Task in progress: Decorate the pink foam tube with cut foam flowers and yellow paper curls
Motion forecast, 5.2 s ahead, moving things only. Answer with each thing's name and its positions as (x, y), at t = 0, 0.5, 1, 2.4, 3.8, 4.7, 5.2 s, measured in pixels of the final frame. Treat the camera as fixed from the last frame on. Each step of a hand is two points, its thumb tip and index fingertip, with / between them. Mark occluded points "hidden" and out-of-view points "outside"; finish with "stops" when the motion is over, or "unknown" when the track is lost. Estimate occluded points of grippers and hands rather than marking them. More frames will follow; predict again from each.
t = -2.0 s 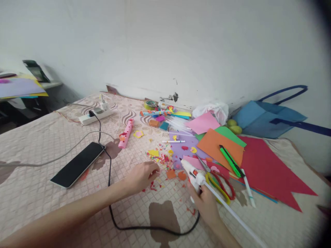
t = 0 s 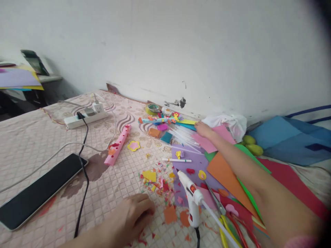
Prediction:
yellow paper sheet: (188, 122) (206, 113) (229, 143) hidden hidden hidden hidden
left hand: (151, 214)/(153, 220) (150, 216)/(153, 222) outside/(183, 225) unknown
right hand: (192, 130)/(192, 126) (224, 104)/(222, 106) (307, 144)/(290, 138) unknown

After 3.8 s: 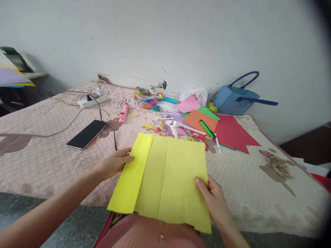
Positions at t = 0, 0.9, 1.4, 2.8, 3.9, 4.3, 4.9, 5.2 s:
yellow paper sheet: (164, 179) (174, 188) (171, 183) (163, 170) (164, 169) (164, 168) (156, 167) (156, 168)
left hand: (137, 158)/(140, 152) (154, 180)/(149, 173) (136, 160)/(138, 153) (117, 151)/(117, 151) (154, 194)/(158, 183) (160, 200)/(164, 185) (158, 206)/(159, 205) (129, 154)/(127, 149)
right hand: (196, 180)/(193, 177) (204, 188)/(200, 184) (209, 185)/(208, 185) (212, 182)/(215, 169) (213, 181)/(208, 175) (214, 180)/(208, 178) (195, 159)/(189, 150) (194, 158)/(191, 152)

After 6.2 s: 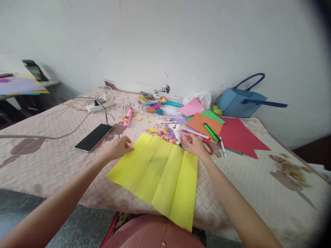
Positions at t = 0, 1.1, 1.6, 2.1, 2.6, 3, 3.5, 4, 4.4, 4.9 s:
yellow paper sheet: (158, 174) (148, 157) (140, 170) (139, 171) (141, 146) (141, 166) (142, 165) (145, 160) (146, 157) (147, 158)
left hand: (132, 149)/(131, 145) (134, 119)/(135, 118) (140, 141)/(140, 142) (138, 144)/(138, 140) (139, 120)/(140, 119) (141, 139)/(141, 137) (138, 142)/(137, 139) (143, 144)/(143, 139) (127, 184)/(130, 185) (124, 181)/(120, 186)
right hand: (184, 139)/(184, 137) (189, 166)/(189, 164) (179, 171)/(177, 160) (168, 169)/(164, 164) (174, 169)/(173, 171) (175, 183)/(172, 185) (175, 183)/(174, 186) (176, 177)/(176, 179) (176, 173)/(176, 175) (176, 174)/(179, 178)

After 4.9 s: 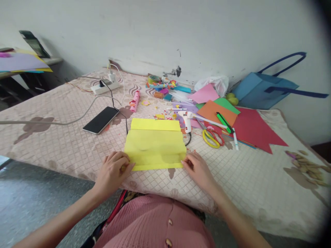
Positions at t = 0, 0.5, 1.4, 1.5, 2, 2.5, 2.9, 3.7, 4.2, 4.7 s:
yellow paper sheet: (155, 144) (155, 144) (156, 145) (155, 145) (155, 145) (155, 146) (151, 148) (150, 152) stops
left hand: (133, 164)/(128, 169) (131, 167)/(126, 171) (137, 176)/(151, 169) (136, 177)/(151, 170) (143, 185)/(151, 172) (138, 182)/(149, 172) (115, 181)/(127, 171) (131, 193)/(143, 186) (116, 188)/(125, 176) (104, 156)/(112, 144)
right hand: (184, 162)/(187, 166) (184, 162)/(187, 167) (185, 163)/(188, 167) (185, 163)/(188, 166) (169, 180)/(163, 171) (163, 194)/(159, 173) (188, 188)/(188, 170) (160, 207)/(149, 202) (162, 194)/(153, 185) (176, 186)/(168, 175)

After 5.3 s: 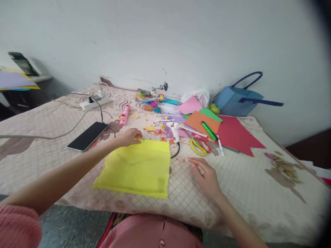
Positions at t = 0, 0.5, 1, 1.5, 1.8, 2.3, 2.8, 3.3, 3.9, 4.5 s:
white hot glue gun: (174, 128) (174, 128) (174, 128) (174, 128) (174, 128) (166, 112) (154, 114) (157, 114) stops
yellow paper sheet: (137, 167) (145, 160) (146, 154) (145, 155) (144, 156) (146, 146) (143, 145) (143, 142) stops
green utility knife: (209, 131) (207, 128) (223, 144) (205, 156) (177, 137) (166, 116) (161, 115) (183, 145) (192, 152) (192, 152)
left hand: (140, 141)/(141, 139) (140, 135)/(137, 136) (136, 135)/(133, 136) (132, 139)/(132, 140) (131, 141)/(129, 141) (131, 141)/(130, 138) (125, 140)/(127, 140) (153, 157)/(155, 155) (158, 166)/(158, 161) (154, 163)/(157, 162)
right hand: (194, 166)/(188, 161) (208, 131)/(211, 130) (223, 141)/(218, 145) (205, 166)/(205, 162) (178, 141)/(181, 139) (166, 122)/(169, 119) (160, 120)/(163, 118) (188, 152)/(186, 145) (171, 165)/(165, 157) (166, 169)/(159, 160)

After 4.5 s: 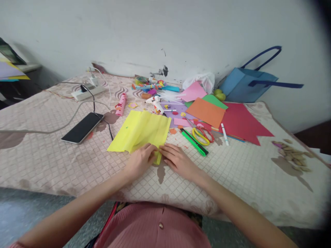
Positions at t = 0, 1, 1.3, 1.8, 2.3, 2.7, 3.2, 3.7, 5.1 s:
yellow paper sheet: (142, 132) (141, 131) (142, 132) (143, 136) (141, 140) (143, 145) (142, 144) (142, 144) (139, 139)
green utility knife: (194, 142) (194, 142) (194, 142) (194, 142) (194, 142) (194, 142) (194, 142) (194, 142) (180, 151)
left hand: (154, 154)/(156, 153) (153, 177)/(163, 166) (146, 165)/(155, 158) (151, 165)/(155, 162) (155, 161)/(159, 158) (176, 131)/(173, 127) (173, 129)/(174, 125) (172, 129)/(174, 124) (184, 144)/(183, 143)
right hand: (166, 160)/(158, 151) (161, 155)/(158, 144) (165, 162)/(159, 152) (169, 167)/(163, 158) (172, 167)/(164, 159) (171, 169)/(164, 161) (170, 171)/(162, 163) (171, 175)/(163, 168) (188, 159)/(185, 149)

